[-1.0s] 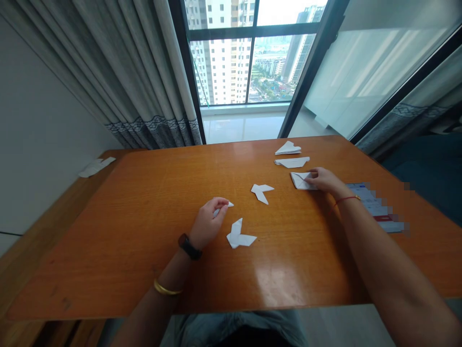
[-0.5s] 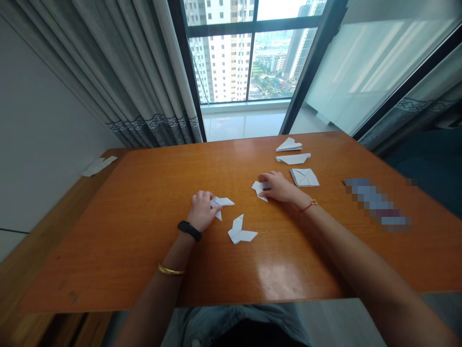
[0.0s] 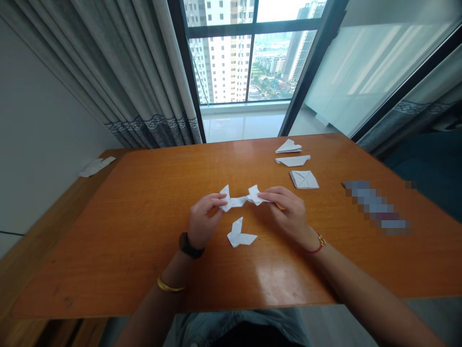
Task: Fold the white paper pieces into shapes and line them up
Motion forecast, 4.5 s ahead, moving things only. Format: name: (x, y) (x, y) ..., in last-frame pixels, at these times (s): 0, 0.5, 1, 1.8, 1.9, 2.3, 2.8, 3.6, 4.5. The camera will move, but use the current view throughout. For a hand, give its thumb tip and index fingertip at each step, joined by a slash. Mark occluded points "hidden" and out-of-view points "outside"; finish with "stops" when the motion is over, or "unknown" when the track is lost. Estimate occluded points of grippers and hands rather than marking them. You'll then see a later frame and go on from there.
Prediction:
white paper bird: (230, 200) (239, 204) (228, 200) (243, 211) (243, 211) (244, 218) (241, 213) stops
white paper bird: (255, 197) (242, 206) (230, 202) hidden hidden hidden hidden hidden hidden
white paper bird: (240, 235) (240, 235) (240, 235) (244, 221) (243, 219) hidden hidden hidden hidden
left hand: (226, 207)/(227, 204) (238, 215)/(232, 194) (223, 201)/(211, 188) (235, 216)/(231, 202) (233, 215)/(232, 200) (240, 221)/(242, 208) (240, 221)/(238, 210) (234, 210)/(234, 214) (239, 222)/(237, 219)
right hand: (271, 200)/(258, 197) (252, 215)/(239, 208) (242, 222)/(240, 205) (249, 216)/(247, 222) (251, 217)/(248, 224) (245, 221)/(243, 222) (246, 216)/(242, 208) (244, 218)/(242, 212) (241, 218)/(241, 219)

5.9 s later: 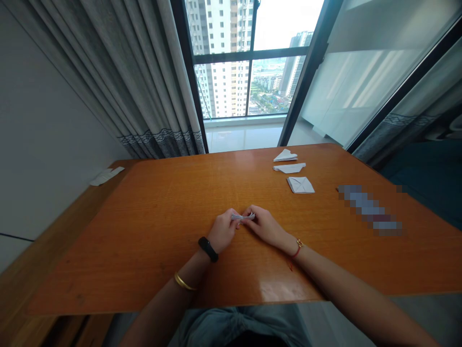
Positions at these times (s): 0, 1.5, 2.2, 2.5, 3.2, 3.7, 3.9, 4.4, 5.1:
white paper bird: (243, 218) (311, 208) (315, 209) stops
left hand: (239, 220)/(240, 222) (241, 221)/(241, 217) (246, 230)/(245, 230) (245, 229)/(243, 232) (239, 225)/(234, 230) stops
right hand: (245, 219)/(245, 220) (297, 198)/(303, 187) (246, 228)/(249, 230) (246, 225)/(250, 228) (238, 223)/(241, 223) (239, 222)/(243, 222) (240, 221)/(244, 222) (239, 221)/(244, 223) (237, 224)/(243, 226)

